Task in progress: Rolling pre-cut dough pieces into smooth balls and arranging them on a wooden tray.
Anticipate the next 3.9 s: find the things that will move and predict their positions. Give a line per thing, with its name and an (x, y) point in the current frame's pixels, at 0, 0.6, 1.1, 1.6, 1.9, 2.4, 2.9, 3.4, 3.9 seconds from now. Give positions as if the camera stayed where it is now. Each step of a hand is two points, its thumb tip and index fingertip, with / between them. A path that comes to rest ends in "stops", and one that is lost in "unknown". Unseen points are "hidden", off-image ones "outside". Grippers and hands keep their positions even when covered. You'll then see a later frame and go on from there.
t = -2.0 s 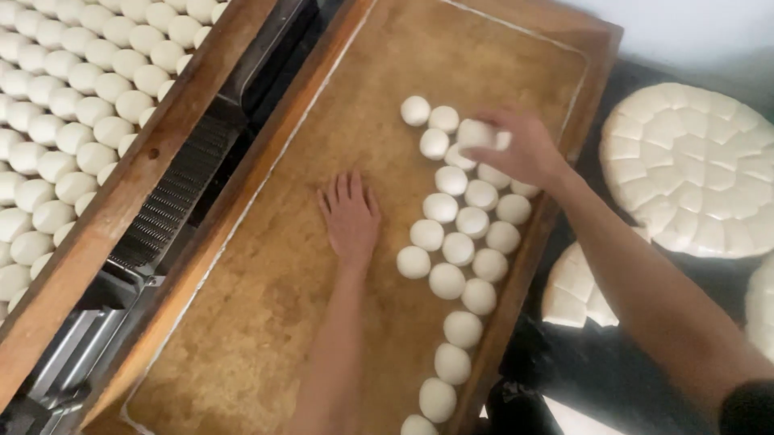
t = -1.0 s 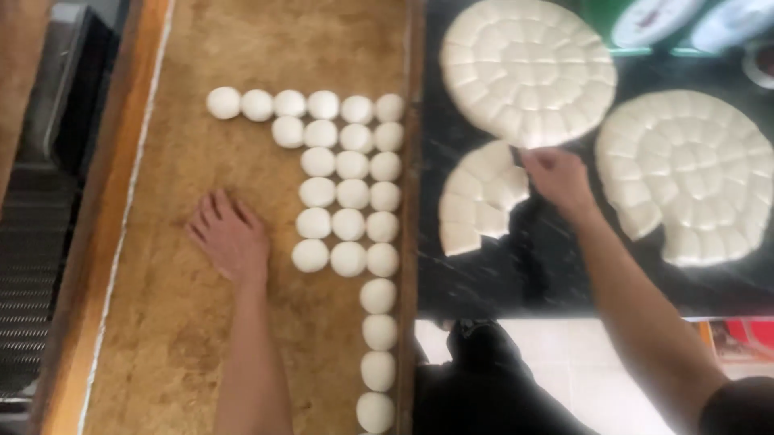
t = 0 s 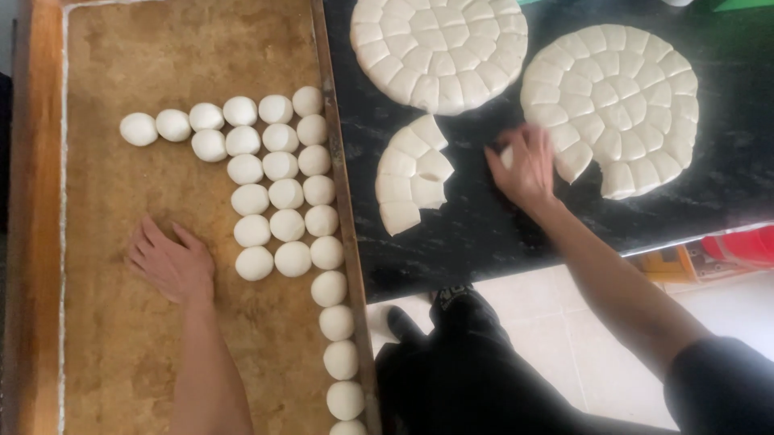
white dough piece: (510, 157) (493, 167) (488, 167) (484, 176) (511, 141) (464, 155) (175, 158) stops
white dough piece: (428, 130) (428, 130) (428, 130) (428, 130) (428, 130) (428, 130) (428, 130) (428, 130) (444, 112)
left hand: (178, 227)/(148, 218) (184, 229)/(156, 220) (183, 229)/(156, 222) (181, 229)/(151, 218) (184, 233)/(153, 223) (183, 236)/(144, 222) (179, 240)/(134, 227) (176, 233)/(147, 222) (184, 230)/(153, 219)
right hand: (490, 151)/(503, 144) (463, 163)/(482, 156) (463, 163)/(478, 156) (465, 176)/(470, 175) (493, 132)/(502, 136) (455, 176)/(460, 142) (179, 165)/(149, 152) (430, 90)/(432, 86) (430, 117)/(459, 81)

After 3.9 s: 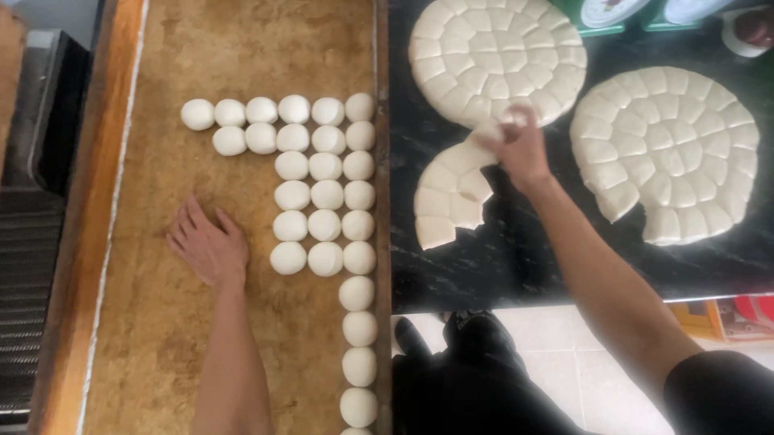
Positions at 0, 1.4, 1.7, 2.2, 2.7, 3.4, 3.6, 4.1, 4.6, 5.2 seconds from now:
white dough piece: (490, 135) (550, 219) (517, 227) (531, 223) (542, 206) (157, 110) (148, 109) (168, 109) stops
white dough piece: (460, 157) (460, 157) (460, 157) (460, 157) (460, 157) (460, 157) (460, 157) (460, 157) (462, 141) (535, 161)
left hand: (222, 211)/(195, 197) (221, 211)/(196, 195) (221, 208)/(195, 196) (224, 208)/(198, 194) (216, 209)/(191, 198) (215, 214)/(179, 199) (210, 211)/(176, 197) (225, 210)/(199, 192) stops
right hand: (475, 139)/(510, 108) (532, 219)/(543, 212) (502, 226)/(505, 223) (517, 220)/(518, 215) (522, 219)/(542, 191) (166, 125)/(136, 90) (163, 121)/(113, 76) (424, 108)/(428, 95) (458, 155)/(478, 128) (521, 155)/(534, 140)

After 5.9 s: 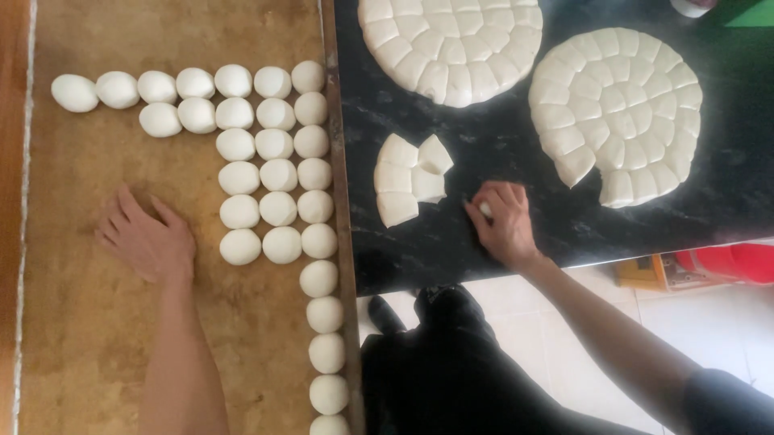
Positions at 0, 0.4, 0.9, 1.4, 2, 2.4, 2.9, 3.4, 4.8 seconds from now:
white dough piece: (486, 209) (476, 175) (478, 175) (496, 163) (157, 111) (26, 106) stops
white dough piece: (435, 155) (435, 155) (435, 155) (435, 155) (435, 155) (435, 155) (435, 155) (424, 152) (470, 185)
left hand: (156, 202)/(127, 190) (157, 202)/(126, 192) (154, 203)/(123, 190) (152, 204)/(119, 193) (144, 208)/(103, 196) (136, 203)/(90, 190) (151, 201)/(119, 187) (145, 197)/(114, 183) (151, 194)/(120, 181)
right hand: (469, 208)/(474, 206) (458, 171)/(466, 174) (462, 175)/(465, 171) (470, 170)/(491, 152) (137, 141)/(103, 89) (6, 128)/outside (366, 83)/(365, 71) (412, 167)/(434, 145) (454, 188)/(458, 184)

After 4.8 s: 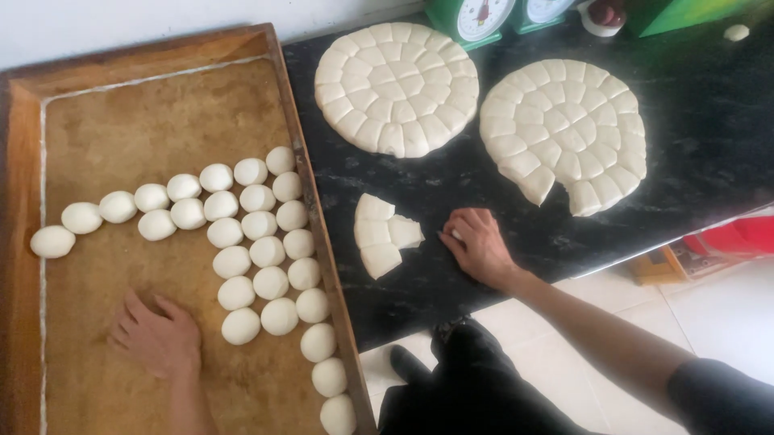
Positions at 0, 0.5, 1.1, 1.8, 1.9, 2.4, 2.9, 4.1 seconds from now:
white dough piece: (458, 233) (456, 236) (475, 208) (371, 185) (286, 191) (116, 231) (122, 227) (122, 227)
white dough piece: (406, 232) (406, 232) (406, 232) (406, 232) (406, 232) (406, 232) (406, 232) (444, 179)
left hand: (160, 299)/(131, 292) (162, 301)/(134, 295) (162, 302)/(133, 296) (153, 304)/(116, 298) (155, 302)/(121, 297) (147, 299)/(106, 296) (161, 295)/(133, 288) (160, 292)/(130, 287)
right hand: (445, 239)/(447, 235) (444, 241)/(444, 235) (460, 207)/(466, 204) (368, 210)/(360, 175) (285, 212)/(268, 180) (120, 234)/(65, 221) (374, 173)/(371, 160) (424, 175)/(438, 164)

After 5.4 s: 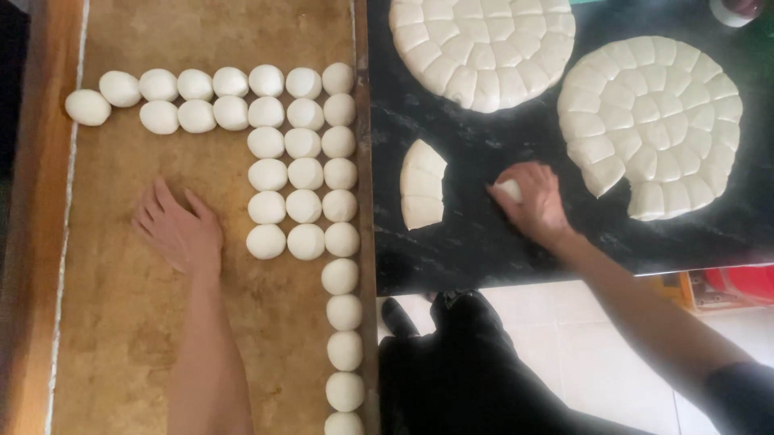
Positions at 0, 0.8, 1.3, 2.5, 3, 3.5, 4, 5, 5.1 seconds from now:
white dough piece: (509, 190) (485, 154) (483, 155) (488, 156) (103, 108) hidden hidden hidden hidden
white dough piece: (424, 157) (424, 157) (424, 157) (424, 157) (424, 158) (424, 158) (423, 159) (499, 214) (513, 210)
left hand: (190, 193)/(162, 181) (189, 193)/(162, 181) (187, 192)/(160, 178) (189, 195)/(155, 182) (182, 193)/(143, 179) (202, 192)/(177, 178) (193, 188)/(167, 174) stops
right hand: (493, 188)/(503, 185) (462, 150)/(473, 152) (462, 150)/(472, 159) (484, 170)/(491, 144) (122, 124)/(86, 94) (269, 89)/(264, 69) (413, 174)/(428, 153) (485, 212)/(490, 207) (501, 209)/(509, 202)

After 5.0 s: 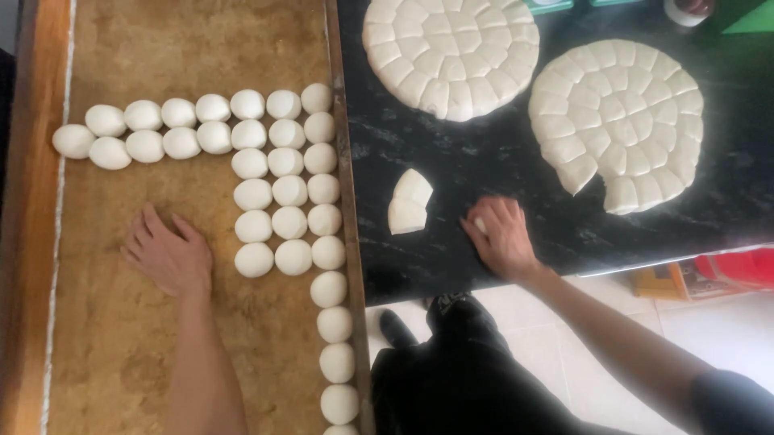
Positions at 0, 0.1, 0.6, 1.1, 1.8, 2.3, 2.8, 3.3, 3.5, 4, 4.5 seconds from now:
white dough piece: (481, 225) (495, 220) (497, 206) (497, 194) (485, 142) (412, 151) (217, 172) stops
white dough piece: (412, 188) (412, 188) (412, 188) (412, 188) (412, 188) (412, 188) (412, 188) (412, 188) (410, 202) (493, 188) (520, 176)
white dough piece: (406, 216) (406, 216) (406, 216) (406, 216) (406, 216) (406, 216) (406, 216) (406, 216) (406, 216) (458, 181) (459, 173)
left hand: (177, 218)/(150, 208) (176, 219)/(150, 208) (181, 219)/(156, 209) (183, 221)/(154, 208) (180, 218)/(152, 208) (178, 224)/(144, 212) (172, 225)/(132, 211) (179, 220)/(148, 207) (177, 221)/(147, 207) (175, 218)/(149, 208) (185, 217)/(158, 209)
right hand: (466, 224)/(470, 219) (482, 221)/(490, 213) (484, 207)/(491, 200) (483, 189)/(489, 186) (460, 137)/(473, 138) (398, 175)/(394, 142) (210, 191)/(177, 162) (418, 178)/(419, 172) (399, 224)/(413, 198) (471, 191)/(472, 176) (503, 171)/(514, 167)

